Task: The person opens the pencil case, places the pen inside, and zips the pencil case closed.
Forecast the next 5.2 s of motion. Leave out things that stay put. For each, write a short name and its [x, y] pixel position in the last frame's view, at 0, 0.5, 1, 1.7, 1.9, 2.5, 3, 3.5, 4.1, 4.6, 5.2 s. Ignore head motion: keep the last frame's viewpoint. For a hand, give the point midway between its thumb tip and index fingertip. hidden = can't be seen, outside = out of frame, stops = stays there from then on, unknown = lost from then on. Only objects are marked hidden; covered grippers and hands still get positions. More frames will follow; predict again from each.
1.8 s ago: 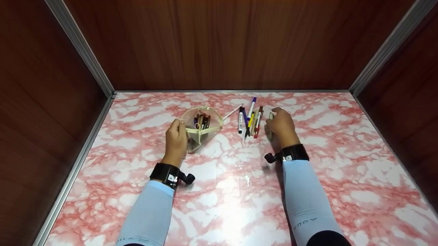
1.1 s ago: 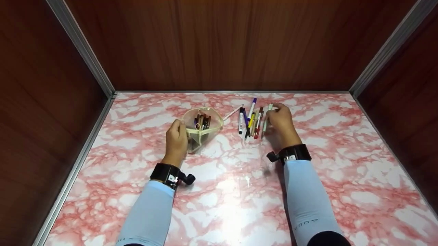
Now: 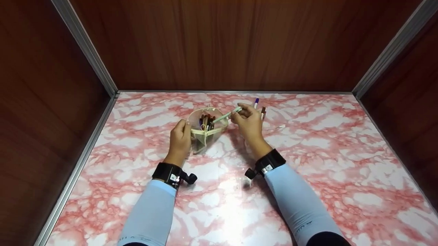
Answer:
pale green pen: [227, 115] [216, 124] [201, 122] stops
red and clear pen: [260, 128] [260, 128] [260, 128] [260, 128] [260, 128] [261, 128] [265, 128] [267, 130] [265, 123] [249, 112] [227, 119]
right hand: [238, 106] [226, 116] [227, 119] [265, 113] [266, 113] [265, 115] [269, 119] [273, 118] [275, 107] [263, 102] [237, 112]

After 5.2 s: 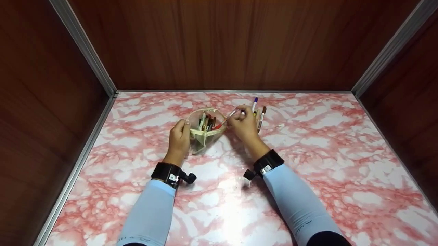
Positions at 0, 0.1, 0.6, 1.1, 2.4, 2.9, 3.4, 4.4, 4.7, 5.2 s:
red and clear pen: [227, 119] [224, 121] [216, 123] [209, 121] hidden hidden hidden hidden hidden hidden
white marker with brown cap: [262, 118] [262, 118] [262, 118] [262, 118] [262, 118] [262, 119] [263, 122] [269, 122] [263, 115] [238, 111]
right hand: [236, 112] [231, 114] [221, 117] [213, 122] [236, 114] [265, 111] [266, 118] [276, 108] [272, 104] [250, 102]

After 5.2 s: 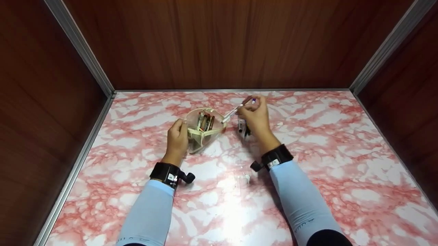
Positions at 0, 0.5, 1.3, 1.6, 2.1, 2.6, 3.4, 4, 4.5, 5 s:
white marker with brown cap: [236, 110] [220, 119] [214, 125] stops
beige pen: [255, 120] [255, 120] [255, 120] [255, 120] [255, 120] [255, 122] [264, 122] [265, 121] [251, 114] [237, 112]
right hand: [248, 101] [227, 113] [224, 119] [244, 112] [259, 112] [258, 115] [268, 116] [271, 107] [259, 100] [249, 101]

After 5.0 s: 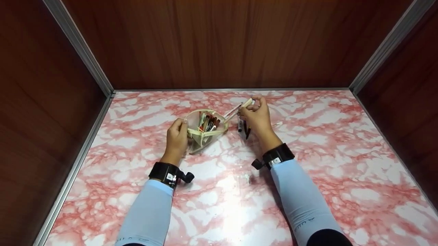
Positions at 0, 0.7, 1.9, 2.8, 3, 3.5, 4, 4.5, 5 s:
beige pen: [237, 111] [217, 123] [213, 123] stops
yellow and black pen: [248, 132] [248, 132] hidden [253, 125] [254, 126] [256, 126] [260, 125] [257, 115] [234, 113]
right hand: [249, 101] [224, 116] [237, 112] [255, 117] [257, 117] [258, 119] [264, 115] [264, 103] [246, 102]

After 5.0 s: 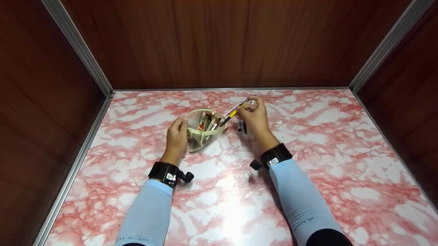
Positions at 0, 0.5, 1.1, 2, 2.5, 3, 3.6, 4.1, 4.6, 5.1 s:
yellow and black pen: [233, 113] [222, 119] [211, 123] stops
dark blue pen: [245, 126] [245, 126] [245, 126] [245, 126] [246, 120] [251, 123] [253, 124] [254, 124] [249, 117] [239, 111]
right hand: [246, 101] [234, 109] [219, 118] [249, 113] [250, 117] [251, 121] [254, 121] [255, 119] [254, 111] [249, 102]

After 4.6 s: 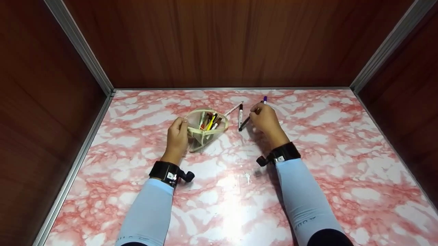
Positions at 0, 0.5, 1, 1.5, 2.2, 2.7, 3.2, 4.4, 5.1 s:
dark blue pen: [251, 116] [242, 110] [229, 113] [213, 122] [210, 119] [194, 117] stops
right hand: [255, 110] [250, 101] [241, 103] [223, 116] [221, 110] [215, 104] [221, 105] [264, 107] [270, 109]

